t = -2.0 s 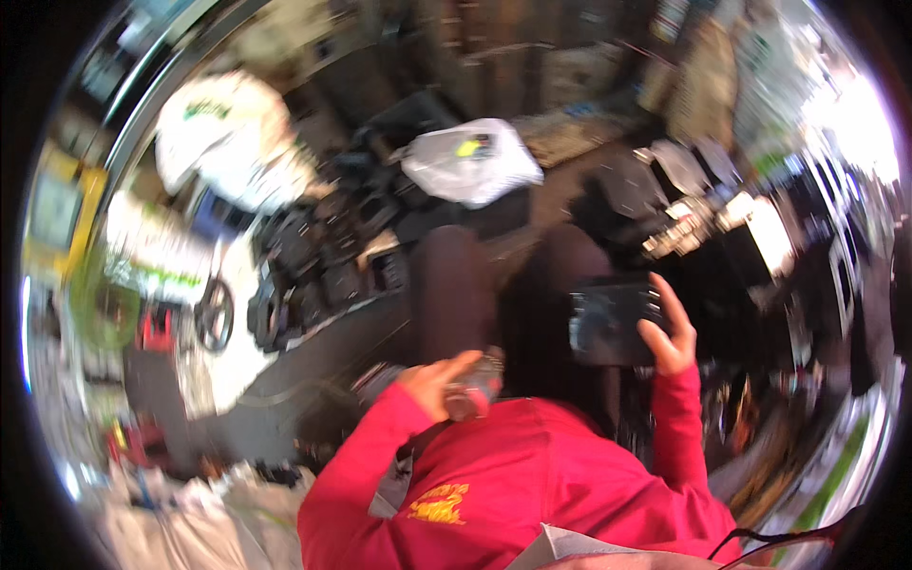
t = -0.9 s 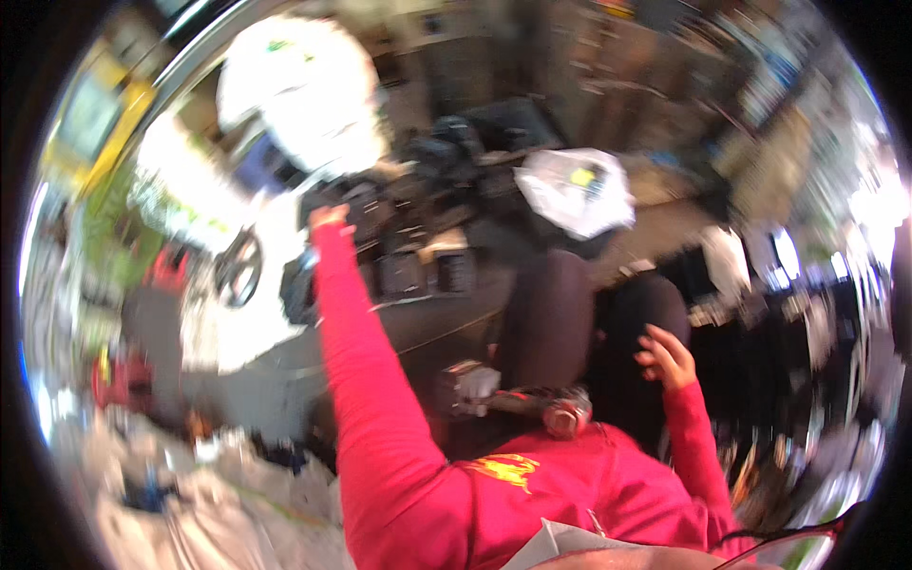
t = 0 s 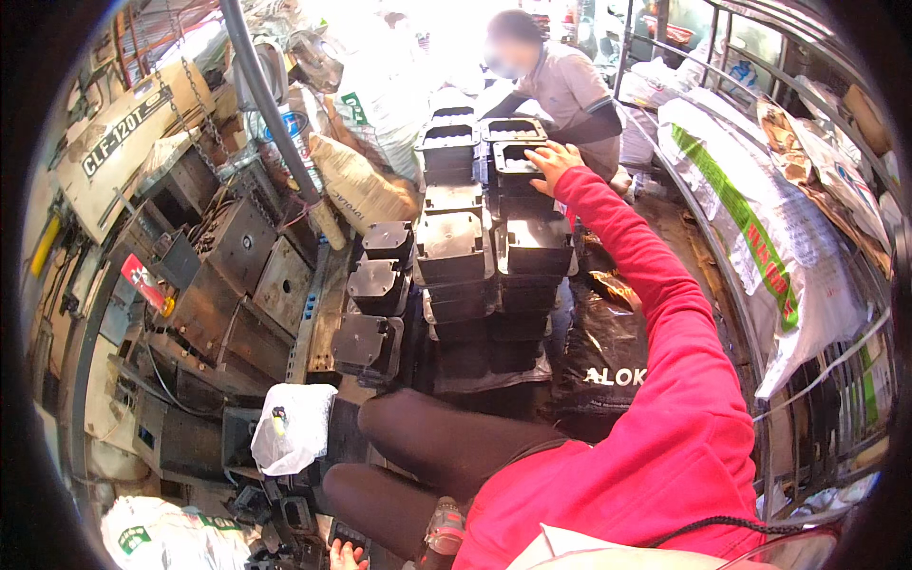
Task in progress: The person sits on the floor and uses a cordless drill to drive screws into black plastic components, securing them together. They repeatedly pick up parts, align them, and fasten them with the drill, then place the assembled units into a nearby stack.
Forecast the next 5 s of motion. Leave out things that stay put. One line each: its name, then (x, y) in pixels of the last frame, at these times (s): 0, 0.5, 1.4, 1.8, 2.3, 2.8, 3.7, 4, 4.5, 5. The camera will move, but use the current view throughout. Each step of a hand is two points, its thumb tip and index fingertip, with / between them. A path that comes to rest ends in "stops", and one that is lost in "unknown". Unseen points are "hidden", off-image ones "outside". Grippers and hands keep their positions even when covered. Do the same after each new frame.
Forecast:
black plastic housing: (524, 164) (519, 153) (458, 436) (447, 445) (443, 446) (439, 448) (434, 449) (433, 451) (437, 450) (442, 444)
left hand: (346, 546)/(341, 537) (313, 509)/(301, 502) (307, 433)/(307, 436) (311, 436)/(306, 434) (297, 432)/(295, 434) (290, 443)/(287, 438) (417, 429)/(406, 403) (420, 430)/(405, 401) (422, 436)/(412, 408) (448, 561)/(424, 526)
right hand: (536, 183)/(528, 152) (557, 146)/(546, 134) (469, 405)/(462, 411) (446, 430)/(443, 419) (438, 432)/(436, 421) (440, 428)/(436, 418) (443, 438)/(435, 423) (443, 443)/(434, 419) (445, 454)/(438, 418) (457, 445)/(429, 417)

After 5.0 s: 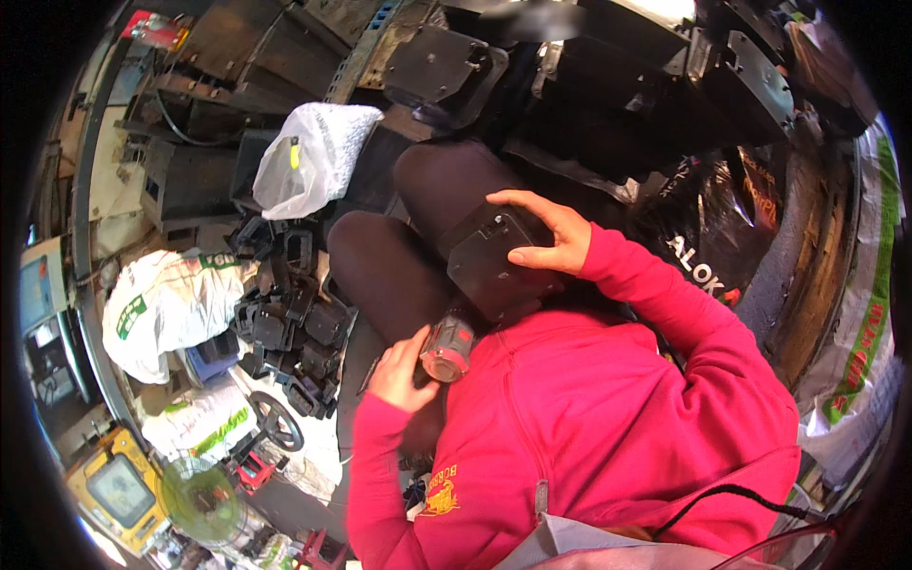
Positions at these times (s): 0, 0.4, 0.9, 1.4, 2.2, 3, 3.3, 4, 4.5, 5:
grey and red cordless drill: (439, 355) (366, 381) (425, 355) (424, 341) (397, 332) (431, 340) (435, 332) (443, 337) (417, 362) (430, 362)
black plastic housing: (502, 265) (502, 278) (504, 271) (502, 271) (506, 273) (507, 276) (506, 272) (502, 278) (515, 258) (529, 251)
small metal screw: (499, 219) (499, 219) (492, 245) (488, 246) (492, 251) hidden hidden hidden hidden hidden
left hand: (434, 379)/(426, 328) (394, 399)/(353, 349) (409, 383)/(403, 303) (440, 370)/(408, 295) (418, 364)/(411, 338) (455, 361)/(454, 314) (455, 367)/(459, 319) (455, 374)/(424, 285) (438, 377)/(401, 330) (306, 168)/(301, 161)
right hand: (516, 261)/(495, 203) (519, 274)/(493, 228) (513, 281)/(489, 241) (510, 279)/(487, 241) (510, 281)/(491, 244) (508, 288)/(483, 245) (509, 289)/(480, 240) (497, 288)/(467, 245) (547, 273)/(520, 193) (557, 276)/(537, 196)

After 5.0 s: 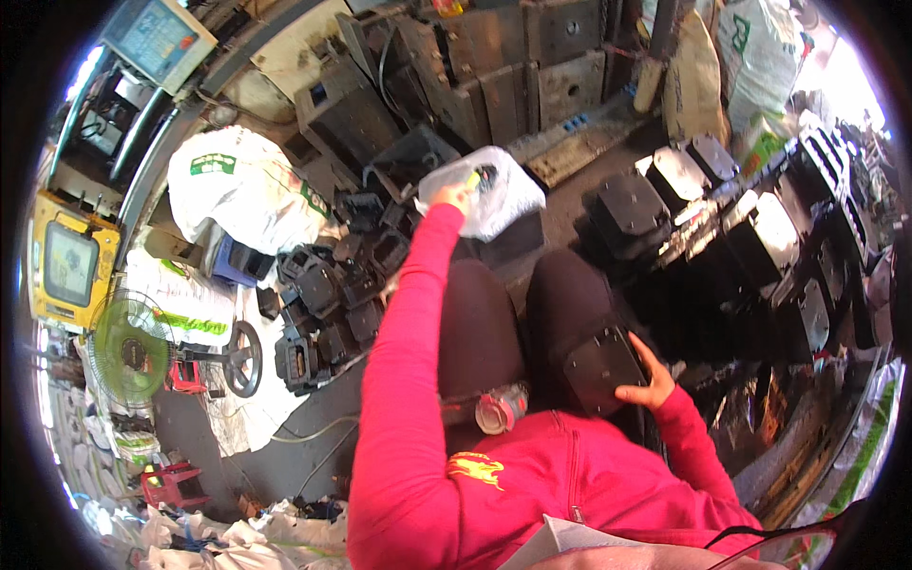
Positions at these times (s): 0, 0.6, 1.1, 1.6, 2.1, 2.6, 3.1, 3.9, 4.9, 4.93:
grey and red cordless drill: (493, 409) (493, 409) (493, 409) (493, 409) (493, 409) (493, 409) (493, 409) (488, 411) (517, 426) (517, 426)
black plastic housing: (604, 370) (605, 370) (591, 355) (572, 371) (575, 372) (575, 374) (574, 373) (584, 374) (583, 381) (583, 382)
small metal screw: hidden hidden hidden (603, 342) (600, 350) (599, 351) (599, 352) (606, 354) (594, 367) (594, 367)
left hand: (468, 197)/(466, 188) (485, 209)/(479, 208) (450, 198)/(446, 193) (595, 339)/(599, 334) (593, 342)/(595, 341) (588, 347)/(591, 342) (592, 345)/(599, 341) (475, 420)/(487, 379) (510, 426)/(517, 386) (510, 426)/(516, 386)
right hand: (617, 397)/(629, 335) (620, 404)/(637, 338) (624, 363)/(639, 312) (591, 374)/(596, 312) (592, 369)/(579, 327) (595, 370)/(582, 319) (598, 370)/(584, 316) (603, 373)/(598, 327) (590, 382)/(590, 341) (590, 383)/(589, 341)

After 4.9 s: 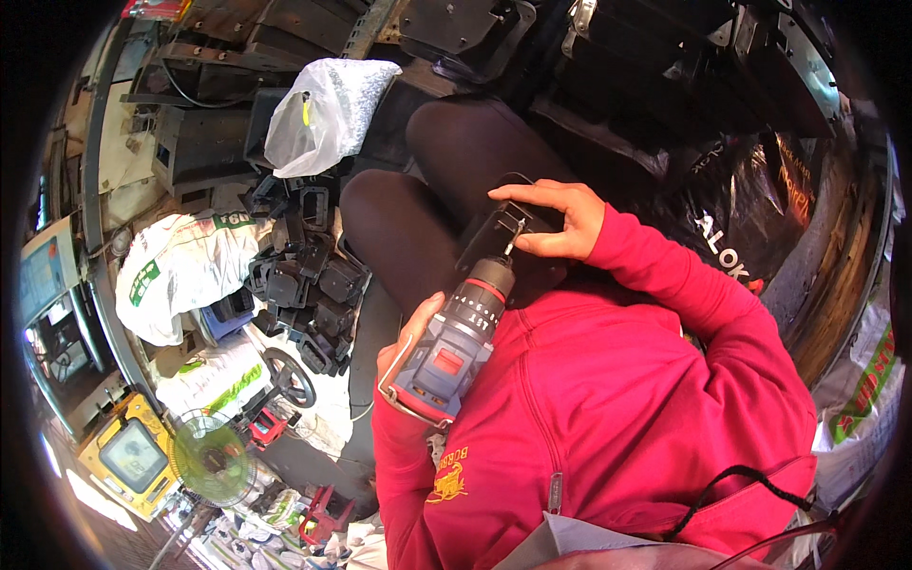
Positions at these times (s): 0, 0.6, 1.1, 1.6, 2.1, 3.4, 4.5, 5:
grey and red cordless drill: (455, 348) (417, 320) (446, 339) (448, 339) (452, 315) (441, 322) stops
black plastic housing: (516, 249) (515, 243) (515, 239) (510, 236) (518, 229) (526, 222) (528, 243) (525, 250)
left hand: (454, 344)/(437, 298) (452, 351)/(421, 291) (454, 329)/(440, 291) (479, 334)/(466, 293) (463, 337)/(457, 278) (340, 109)/(341, 107) (325, 131)/(326, 125) (475, 221)/(482, 215)
right hand: (526, 246)/(498, 197) (524, 243)/(497, 196) (522, 249)/(494, 195) (524, 253)/(492, 197) (517, 246)/(489, 198) (517, 219)/(489, 190) (513, 232)/(480, 200) (522, 241)/(490, 209)

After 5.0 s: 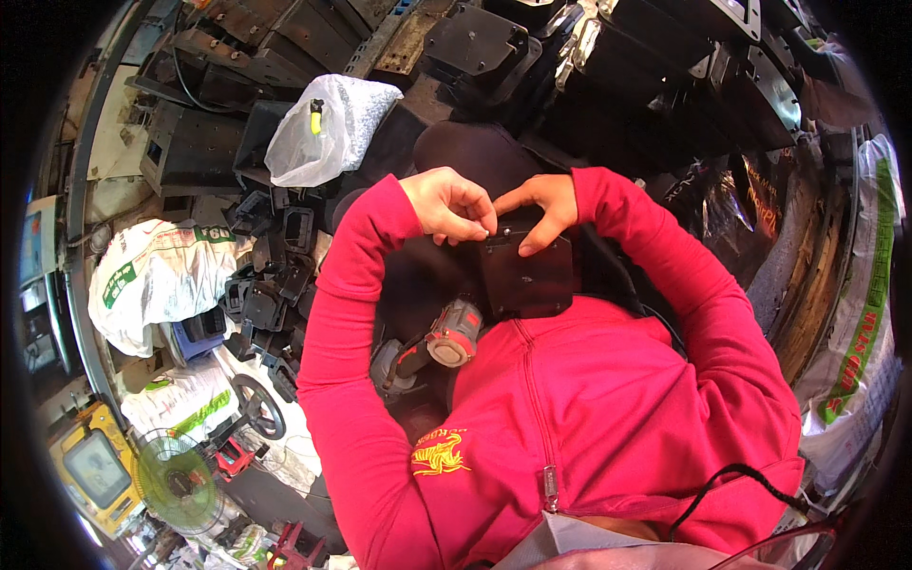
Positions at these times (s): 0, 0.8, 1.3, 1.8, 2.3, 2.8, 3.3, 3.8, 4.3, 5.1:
grey and red cordless drill: (439, 341) (439, 341) (439, 341) (378, 379) (424, 361) (428, 355) (438, 350) (433, 343) (433, 330) (302, 172)
black plastic housing: (526, 268) (526, 269) (530, 263) (527, 266) (529, 267) (527, 265) (526, 265) (524, 266) (525, 267) (545, 247)
small metal screw: (493, 234) (502, 230) (508, 228) (508, 228) (502, 233) (502, 231) (515, 218) (515, 204) hidden hidden
left hand: (483, 237)/(488, 233) (484, 230)/(482, 223) (420, 353)/(421, 303) (414, 390)/(369, 338) (446, 380)/(409, 324) (446, 371)/(412, 316) (445, 378)/(414, 305) (465, 366)/(440, 302) (450, 354)/(428, 288) (323, 184)/(313, 184)
right hand: (525, 257)/(490, 230) (521, 255)/(491, 225) (531, 253)/(489, 224) (529, 256)/(486, 228) (528, 258)/(485, 231) (527, 259)/(485, 233) (525, 261)/(485, 234) (525, 264)/(483, 235) (520, 257)/(478, 230) (576, 254)/(564, 182)

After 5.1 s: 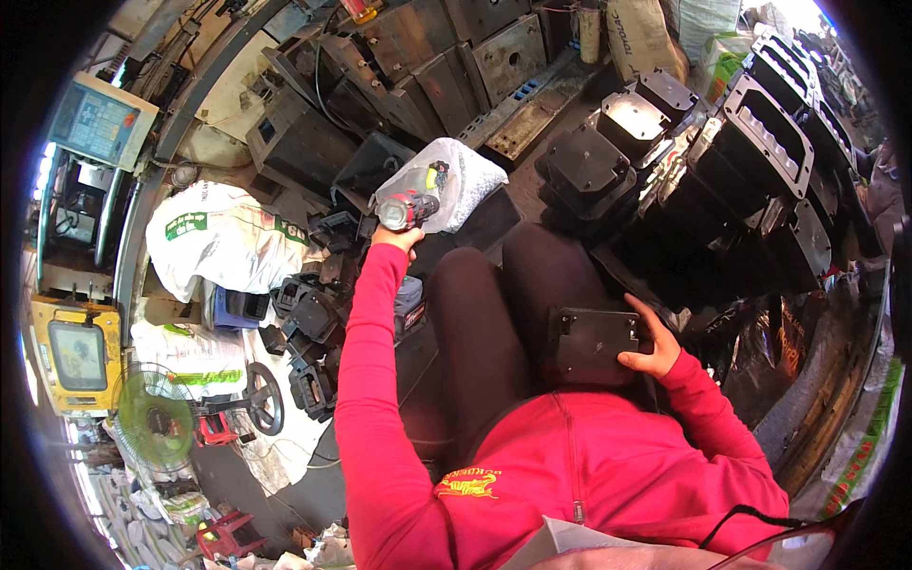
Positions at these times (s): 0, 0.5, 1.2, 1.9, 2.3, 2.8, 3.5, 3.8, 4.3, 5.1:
grey and red cordless drill: (408, 217) (375, 239) (379, 235) (372, 261) (385, 336) (401, 369) (405, 383) (419, 400) (387, 410) (472, 408)
black plastic housing: (597, 346) (549, 360) (549, 360) (549, 360) (549, 360) (549, 360) (549, 360) (549, 360) (549, 360) (573, 356)
small metal screw: hidden hidden hidden hidden (464, 249) (493, 293) (498, 305) (503, 314) (472, 309) (555, 335)
left hand: (421, 234)/(411, 230) (399, 251)/(392, 251) (400, 249)/(393, 246) (396, 276)/(389, 271) (408, 357)/(398, 331) (422, 398)/(402, 351) (425, 411)/(407, 361) (433, 415)/(418, 361) (415, 433)/(384, 380) (481, 430)/(475, 371)
right hand: (619, 359)/(625, 297) (581, 312)/(580, 266) (543, 261)/(529, 254) (510, 216)/(494, 210) (476, 242)/(463, 236) (503, 277)/(488, 271) (505, 290)/(492, 283) (504, 301)/(492, 294) (501, 326)/(503, 285) (571, 342)/(576, 301)

